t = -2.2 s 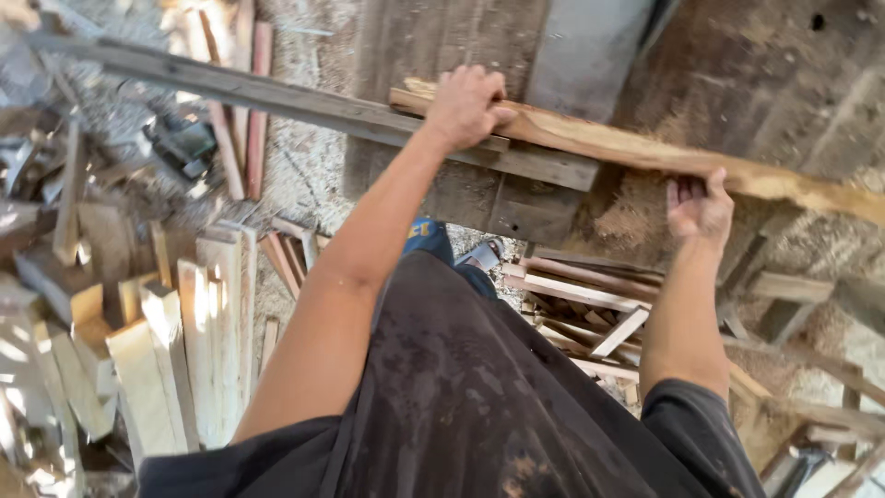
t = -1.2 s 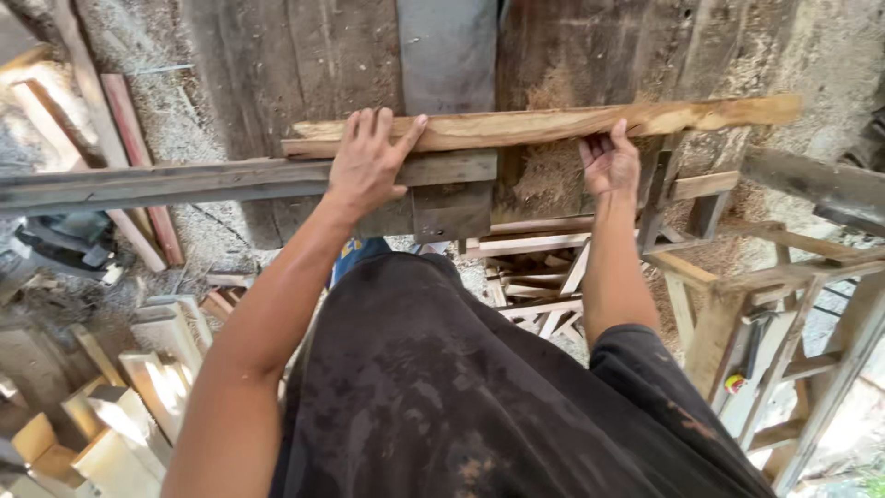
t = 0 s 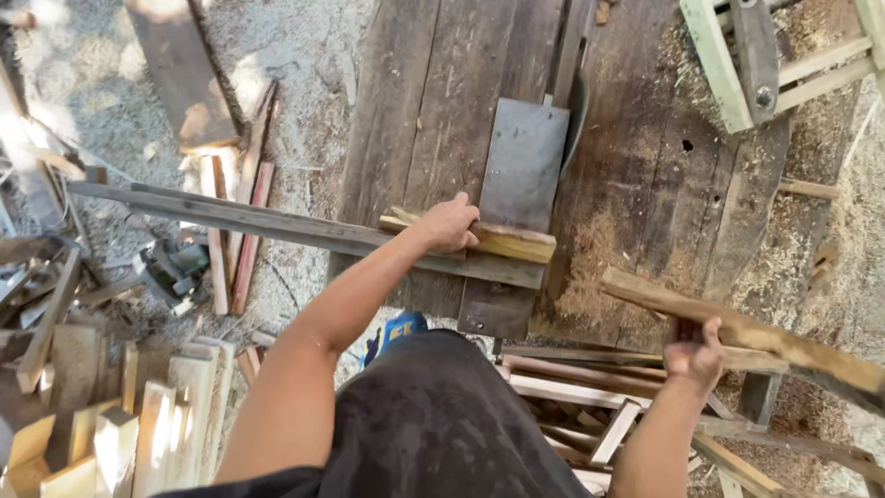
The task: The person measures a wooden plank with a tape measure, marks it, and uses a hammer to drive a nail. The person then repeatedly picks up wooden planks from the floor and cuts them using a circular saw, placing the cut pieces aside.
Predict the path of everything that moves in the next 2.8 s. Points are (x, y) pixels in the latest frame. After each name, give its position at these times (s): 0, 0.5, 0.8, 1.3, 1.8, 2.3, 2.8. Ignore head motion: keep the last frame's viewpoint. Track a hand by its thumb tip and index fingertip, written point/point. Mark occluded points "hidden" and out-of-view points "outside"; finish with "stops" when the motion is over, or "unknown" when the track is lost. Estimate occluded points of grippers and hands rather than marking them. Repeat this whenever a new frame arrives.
rough golden-brown plank: (747, 332) (666, 305) (576, 268) (529, 264) (514, 276) (530, 175) (473, 165)
sliding saw fence, long grey wooden rail on a metal plate: (304, 231) (306, 261) (306, 261) (306, 261) (328, 264) (349, 167) (323, 165)
left hand: (477, 242)/(474, 218) (479, 204)/(483, 187) (469, 272)/(474, 247) (417, 260)/(431, 238) (468, 310)/(496, 256) (485, 217)/(514, 160) (500, 215)/(513, 158)
right hand: (714, 312)/(709, 303) (630, 301)/(631, 290) (596, 280)/(583, 274) (616, 273)/(602, 273) (611, 293)/(599, 298) (633, 187)/(623, 191) (661, 219)/(646, 214)

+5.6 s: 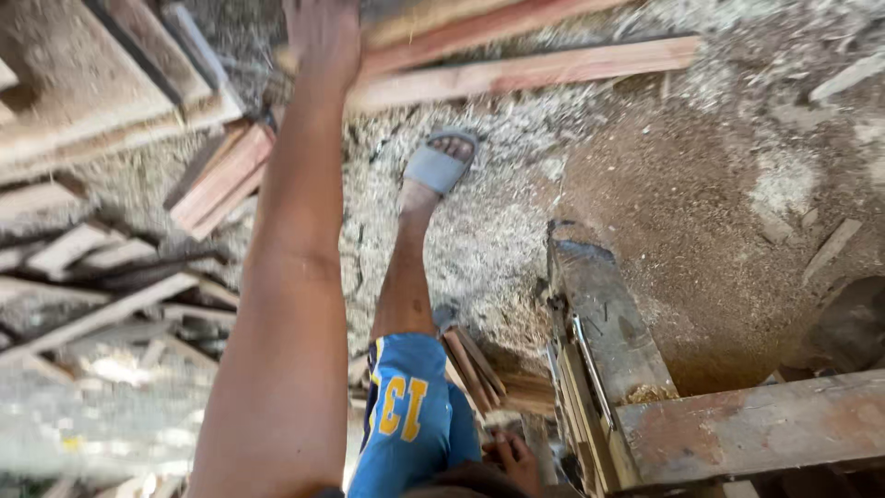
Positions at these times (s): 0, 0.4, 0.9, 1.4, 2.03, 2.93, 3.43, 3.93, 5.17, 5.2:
long tan plank with dark split end: (422, 19) (592, 104) outside outside outside outside outside outside (735, 486) (735, 486)
sliding saw fence, long grey wooden rail on a metal plate: hidden (762, 474) (762, 474) (762, 474) (762, 474) (762, 474) (762, 474) (762, 474) outside outside
left hand: (350, 47)/(340, 34) (409, 225)/(383, 239) outside outside outside outside outside outside/(700, 488) outside outside
right hand: (496, 423)/(488, 422) (481, 423)/(471, 418) outside outside outside outside outside outside outside outside

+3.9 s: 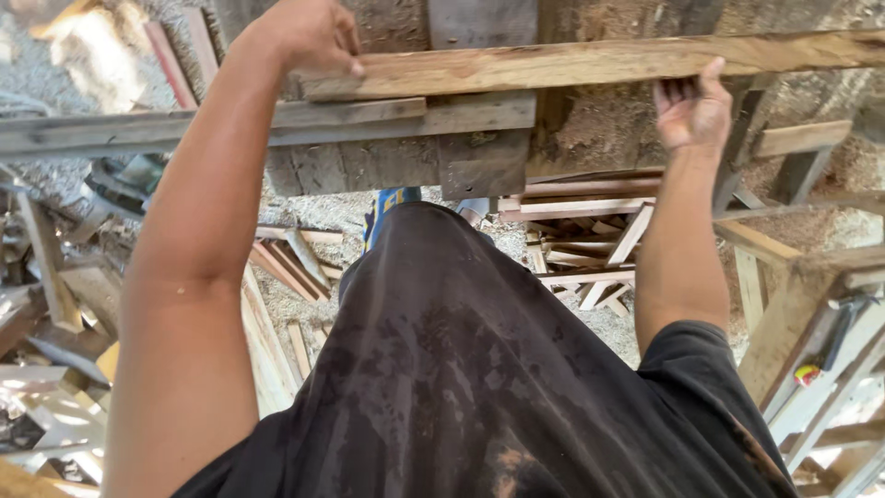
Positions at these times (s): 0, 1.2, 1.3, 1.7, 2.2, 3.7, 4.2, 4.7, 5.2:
long tan plank with dark split end: (595, 62) outside outside (842, 132) (753, 119) (487, 129) (487, 56) outside outside
sliding saw fence, long grey wooden rail on a metal plate: (256, 126) outside outside (222, 155) (226, 206) (239, 188) (217, 116) outside outside
left hand: (361, 77)/(352, 55) outside outside (444, 104)/(442, 71) (436, 57)/(403, 44) (424, 174)/(454, 115) (429, 124)/(458, 33) (418, 12)/outside (417, 14)/outside
right hand: (728, 37)/(693, 33) outside outside (821, 124)/(810, 106) (698, 133)/(700, 115) (615, 118)/(598, 120) (642, 30)/(622, 36) outside outside

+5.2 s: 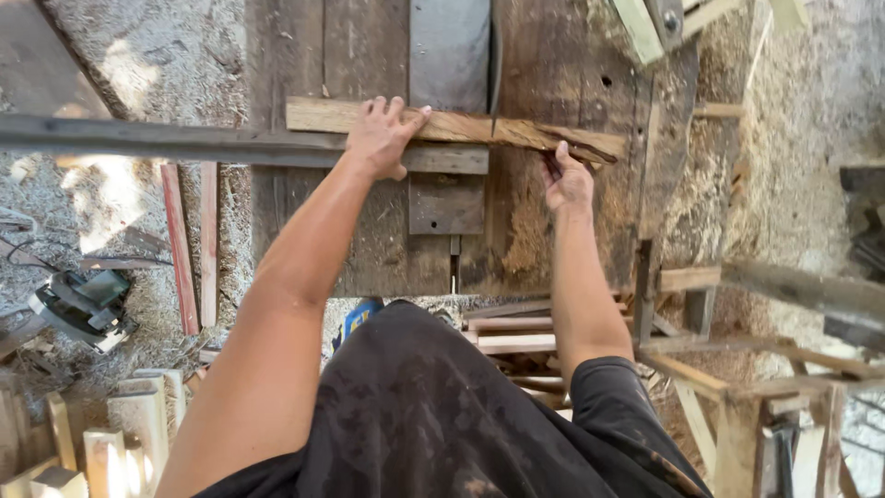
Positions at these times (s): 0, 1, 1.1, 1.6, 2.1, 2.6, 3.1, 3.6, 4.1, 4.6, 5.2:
long tan plank with dark split end: (456, 127) (573, 334) (574, 351) (644, 392) hidden hidden hidden hidden hidden hidden hidden
pale pink plank: (209, 238) (209, 238) (209, 238) (209, 238) (209, 238) (209, 238) (209, 238) (209, 238) (257, 255) (287, 349) (374, 299)
sliding saw fence, long grey wooden rail on a metal plate: (235, 145) (222, 210) stops
left hand: (401, 181)/(430, 109) (553, 334)/(550, 309) (560, 348)/(559, 325) (561, 481)/(591, 438) (174, 304)/(178, 285) (295, 493)/(304, 486) (267, 426)/(278, 422) (189, 318)/(198, 329) (287, 332)/(296, 330) (349, 386)/(346, 365) (343, 370)/(351, 369)
right hand: (561, 132)/(555, 132) (597, 363)/(577, 329) (601, 372)/(575, 337) (678, 388)/(665, 350) outside (274, 371)/(281, 371) (431, 377)/(445, 376) (427, 398)/(446, 406) (343, 341)/(355, 344) (344, 413)/(347, 364) (411, 335)/(405, 314)

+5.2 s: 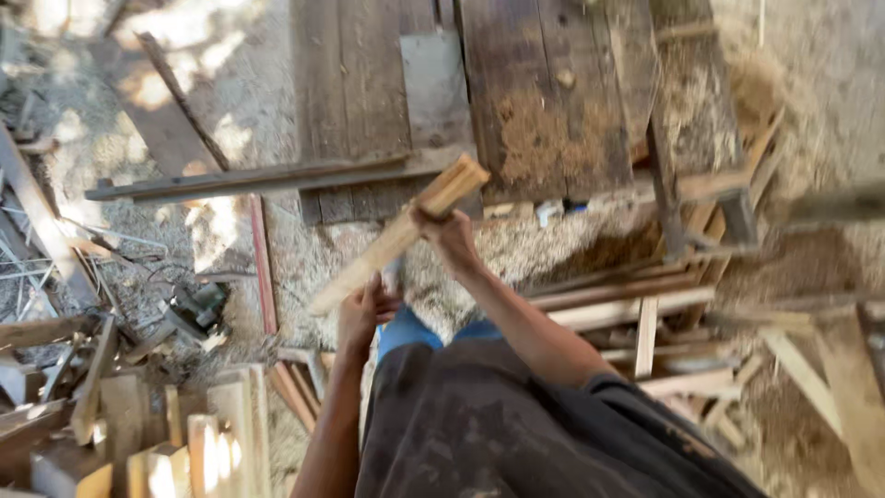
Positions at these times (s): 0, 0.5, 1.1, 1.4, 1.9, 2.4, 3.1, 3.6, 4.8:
pale pink plank: (398, 235) (352, 216) (358, 194) (354, 145) (351, 112) (351, 121) (517, 73) (477, 165) (460, 111)
sliding saw fence, long grey wooden rail on a metal plate: (277, 180) (277, 180) (297, 177) (301, 124) (288, 84) (270, 86) (271, 181) (271, 181) (277, 126)
left hand: (368, 274)/(378, 281) (368, 212)/(363, 212) (367, 189)/(367, 195) (361, 136)/(365, 145) (360, 101)/(362, 113) (362, 109)/(363, 120) (436, 102)/(417, 98) (418, 150)/(401, 149) (403, 87)/(387, 90)
right hand: (414, 218)/(412, 212) (422, 203)/(426, 205) (403, 149)/(420, 130) (396, 94)/(414, 78) (390, 53)/(407, 39) (388, 62)/(406, 49) (560, 23)/(564, 15) (534, 133)/(526, 149) (424, 110)/(418, 130)

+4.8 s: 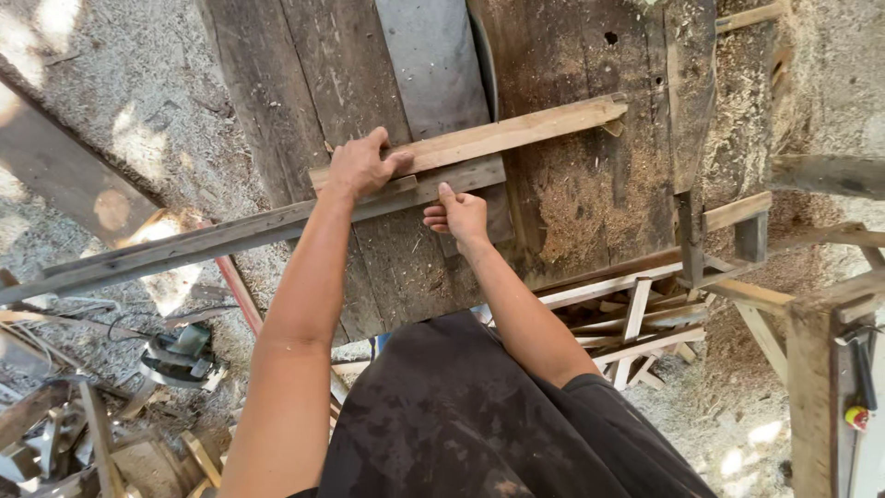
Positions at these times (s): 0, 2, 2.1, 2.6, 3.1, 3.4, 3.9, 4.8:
pale pink plank: (470, 144) (350, 420) (355, 429) (311, 426) (325, 435) (325, 435) (325, 435) hidden
reddish plank: (238, 288) (238, 288) (238, 288) (238, 288) (268, 289) (290, 291) (370, 313) (368, 265)
sliding saw fence, long grey wooden rail on a metal plate: (256, 231) (277, 230) stops
left hand: (411, 153)/(384, 146) (384, 475)/(378, 488) (381, 480)/(378, 493) (294, 423)/(286, 431) unknown
right hand: (441, 178)/(434, 200) (371, 393)/(360, 377) (393, 381)/(386, 364) (449, 341)/(461, 334) (475, 375)/(492, 376) (371, 339)/(384, 332) (403, 392)/(400, 366) (449, 304)/(447, 294)

